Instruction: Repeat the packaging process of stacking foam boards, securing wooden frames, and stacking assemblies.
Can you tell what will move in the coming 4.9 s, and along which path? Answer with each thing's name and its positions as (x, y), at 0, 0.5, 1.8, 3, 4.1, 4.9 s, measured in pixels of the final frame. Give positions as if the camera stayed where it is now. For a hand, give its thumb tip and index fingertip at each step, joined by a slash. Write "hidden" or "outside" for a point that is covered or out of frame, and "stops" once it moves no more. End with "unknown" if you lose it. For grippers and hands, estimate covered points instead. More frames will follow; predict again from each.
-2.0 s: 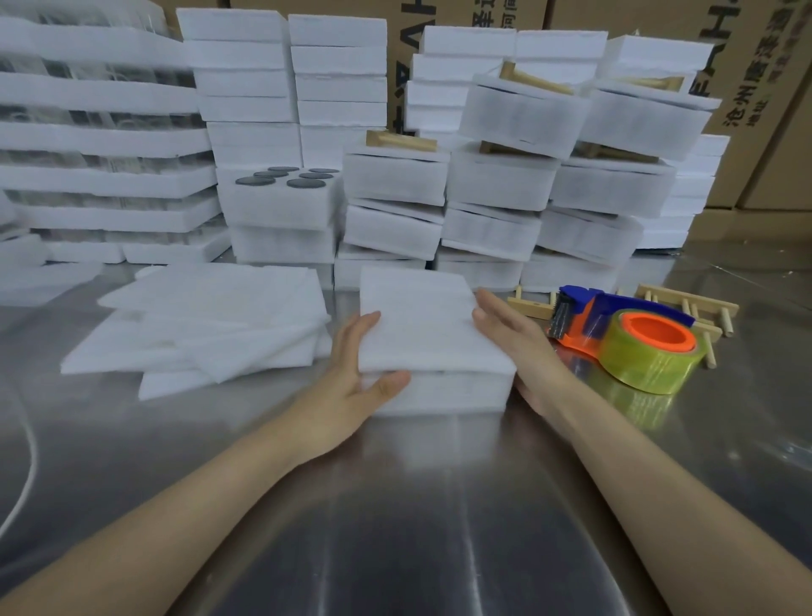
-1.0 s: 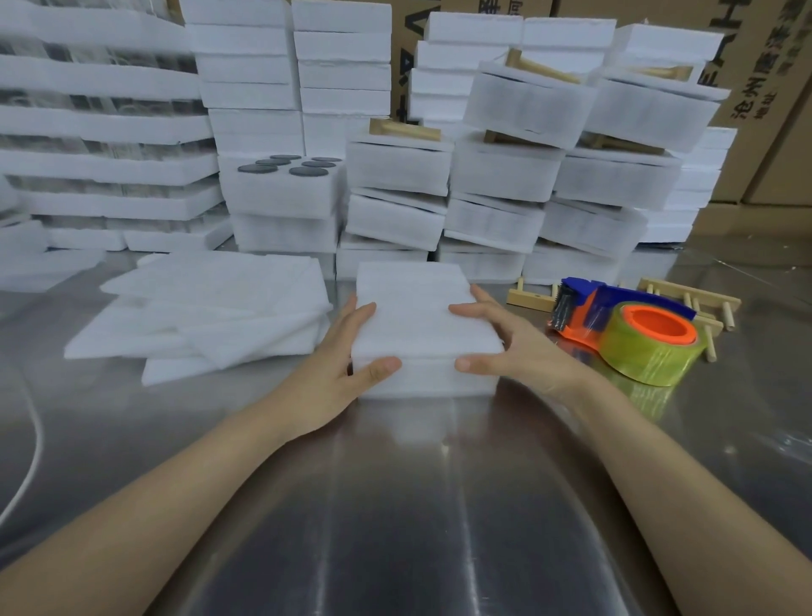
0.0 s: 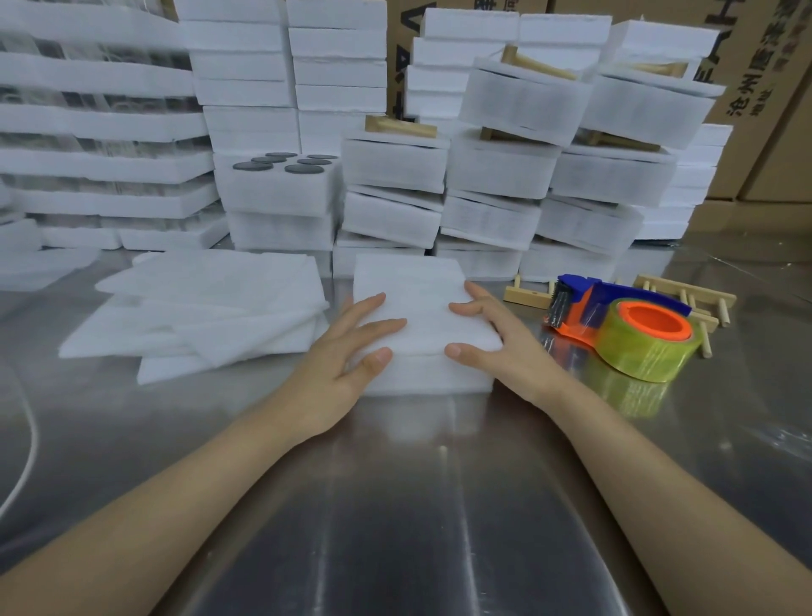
three-peg wooden frame: (529, 293) (529, 293) (495, 269) (444, 297) (408, 294) (407, 294)
left hand: (389, 349)/(405, 318) (411, 321)/(392, 341) (407, 329)/(402, 310) (407, 330)/(393, 311) (391, 340)/(369, 300) (391, 342)/(357, 292)
right hand: (446, 350)/(444, 310) (499, 287)/(477, 298) (491, 285)/(488, 287) (450, 306)/(458, 317) (432, 311)/(415, 303) (439, 310)/(416, 306)

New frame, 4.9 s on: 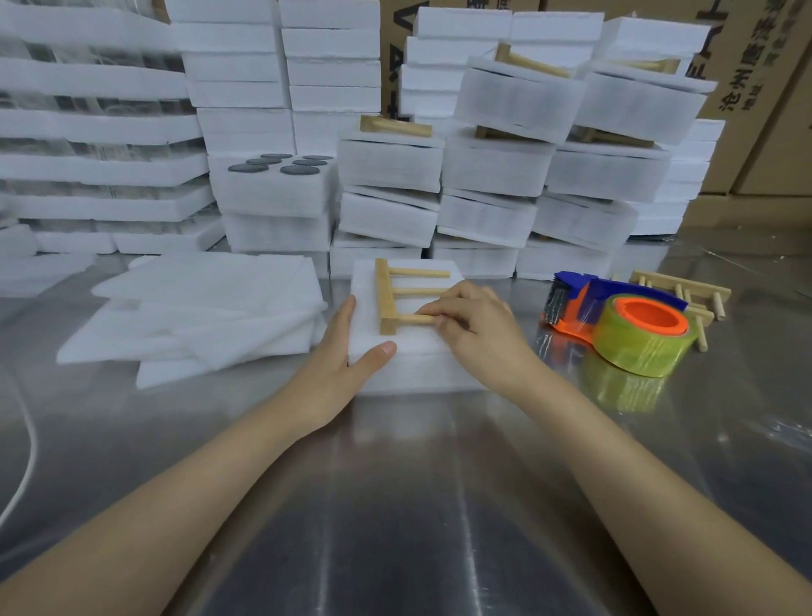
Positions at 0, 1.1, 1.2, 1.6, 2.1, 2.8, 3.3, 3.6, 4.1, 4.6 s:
white foam block: (422, 372) (422, 372) (422, 372) (425, 370) (429, 387) (446, 385) stops
thin white foam sheet: (415, 307) (415, 307) (415, 307) (420, 308) (431, 322) (440, 318) stops
three-peg wooden frame: (405, 293) (411, 295) (411, 295) (413, 296) (422, 310) (428, 306) stops
blue and orange tape dispenser: (620, 323) (578, 228) (568, 229) (525, 244) (527, 245) (535, 233) (516, 241) (518, 240) (514, 243) (486, 259)
left hand: (390, 342)/(355, 292) (332, 288)/(376, 298) (334, 288)/(379, 298) (341, 291)/(388, 301) (346, 294)/(401, 304) (435, 368)/(385, 289) (421, 364)/(381, 290) (421, 367)/(382, 292) (424, 366)/(382, 295) (355, 275)/(383, 310)
right hand: (437, 309)/(414, 305) (572, 274)/(553, 269) (560, 262)/(528, 270) (537, 262)/(511, 278) (560, 259)/(539, 275) (555, 264)/(532, 267) (551, 263)/(530, 263) (551, 264)/(535, 269) (551, 262)/(538, 272) (529, 239)/(534, 210)

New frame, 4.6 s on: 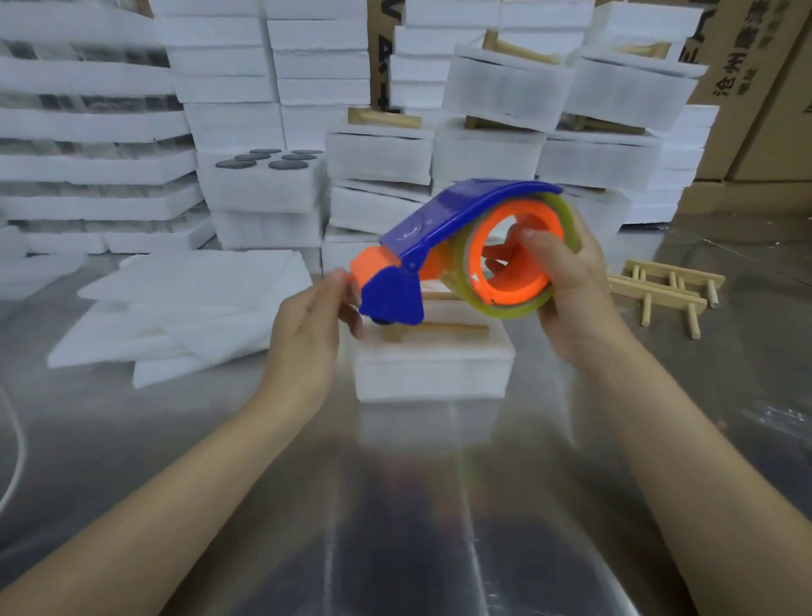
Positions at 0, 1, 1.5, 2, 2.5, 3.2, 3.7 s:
blue and orange tape dispenser: (472, 250) (534, 216) (479, 247) (473, 248) (488, 234) (538, 241) (544, 261)
left hand: (341, 269)/(370, 303) (398, 322)/(409, 291) (363, 234)/(432, 263) (390, 276)/(398, 278) (377, 240)/(366, 253) (312, 273)/(314, 271) (318, 284)/(321, 284)
right hand: (515, 229)/(520, 199) (556, 248)/(534, 241) (527, 238)/(505, 232) (523, 239)/(500, 234) (536, 243)/(532, 206) (560, 244)/(596, 184) (565, 262)/(606, 194)

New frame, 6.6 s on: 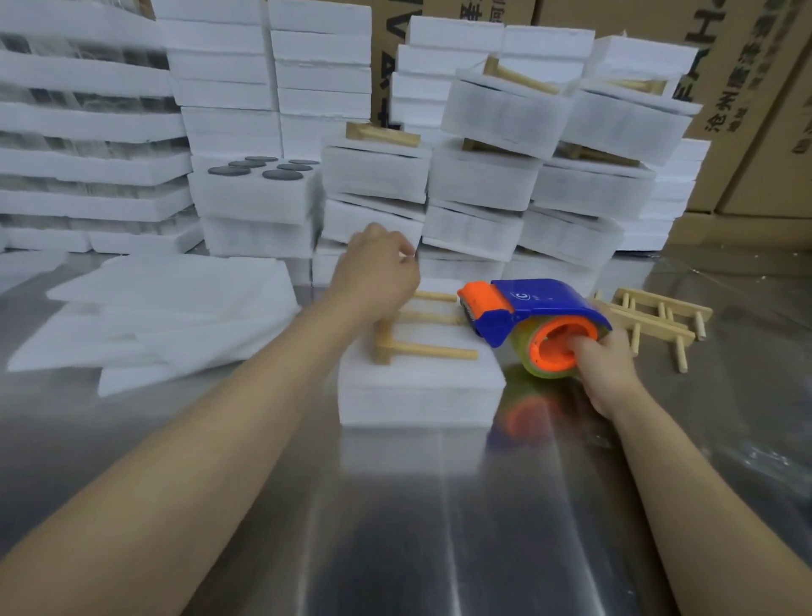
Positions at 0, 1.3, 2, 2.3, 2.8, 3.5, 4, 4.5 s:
blue and orange tape dispenser: (538, 323) (598, 328) (594, 317) (591, 323) (618, 331) stops
left hand: (399, 255)/(404, 253) (500, 305)/(492, 320) (503, 317)/(500, 328) (501, 316)/(504, 324) (494, 307)/(511, 319) (489, 306)/(515, 300) (472, 297)/(488, 230) (382, 234)/(397, 217)
right hand: (473, 295)/(469, 293) (639, 346)/(636, 311) (649, 339)/(655, 284) (654, 342)/(654, 291) (676, 329)/(680, 343) (519, 322)/(535, 311) (484, 345)/(489, 347) (474, 354)/(472, 353)

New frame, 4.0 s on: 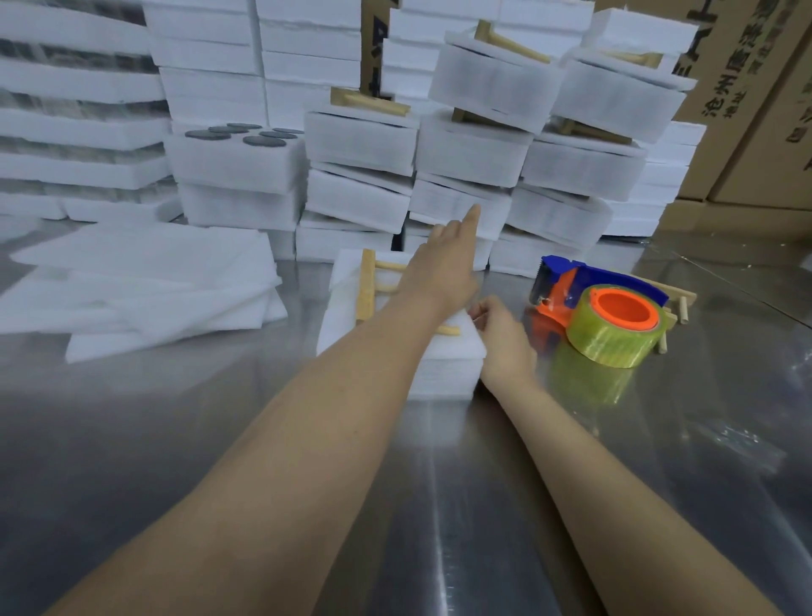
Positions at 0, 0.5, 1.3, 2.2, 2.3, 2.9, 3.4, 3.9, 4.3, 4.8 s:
white foam block: (435, 377) (435, 377) (415, 375) (399, 376) (403, 384) (417, 346) (402, 306) (405, 358) (287, 84) (373, 75)
thin white foam sheet: (393, 301) (393, 301) (418, 294) (407, 287) (412, 293) (411, 261) (420, 238) (406, 287) outside (373, 33)
three-peg wooden frame: (382, 288) (382, 288) (407, 277) (395, 272) (401, 279) (392, 246) (460, 244) (419, 274) outside (377, 15)
left hand: (455, 271)/(474, 203) (361, 201)/(378, 184) (341, 255)/(371, 258) (344, 265)/(365, 273) (348, 275)/(367, 285) (338, 254)/(374, 268) (266, 243)/(345, 246) (300, 258)/(337, 269) (232, 23)/(247, 52) (369, 12)/(354, 65)
right hand: (467, 322)/(471, 324) (456, 330)/(455, 330) (487, 269)/(437, 279) (481, 272)/(431, 278) (495, 268)/(434, 277) (476, 296)/(465, 294) (502, 268)/(465, 267) (509, 265)/(474, 267) (471, 293)/(447, 297) (459, 305)/(442, 300)

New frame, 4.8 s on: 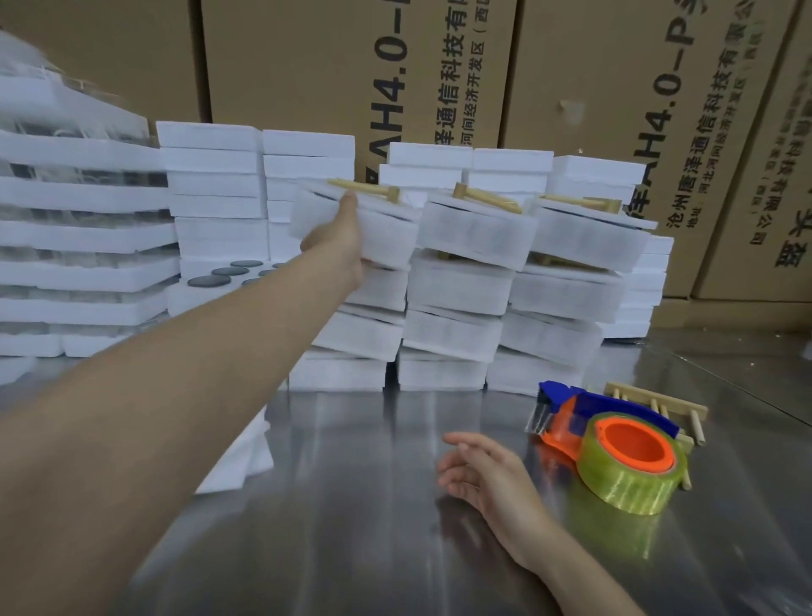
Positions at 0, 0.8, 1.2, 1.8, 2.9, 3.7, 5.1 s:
white foam block: (362, 232) (382, 235) (356, 231) stops
foam tray with six cups: (222, 286) (222, 286) (222, 286) (228, 303) (373, 466) stops
thin white foam sheet: (239, 451) (239, 451) (239, 451) (239, 451) (141, 451) (185, 442) (374, 434)
left hand: (357, 186)/(346, 221) (369, 206)/(357, 184) (268, 323)/(245, 277) (202, 310)/(217, 289) (248, 436)/(252, 398) (191, 420)/(188, 419) (330, 475)/(320, 424)
right hand: (457, 447)/(439, 442) (458, 455)/(440, 445) (458, 450)/(441, 441) (457, 449)/(440, 443) (438, 441)/(430, 430) (422, 465)/(402, 429) (425, 436)/(414, 434)

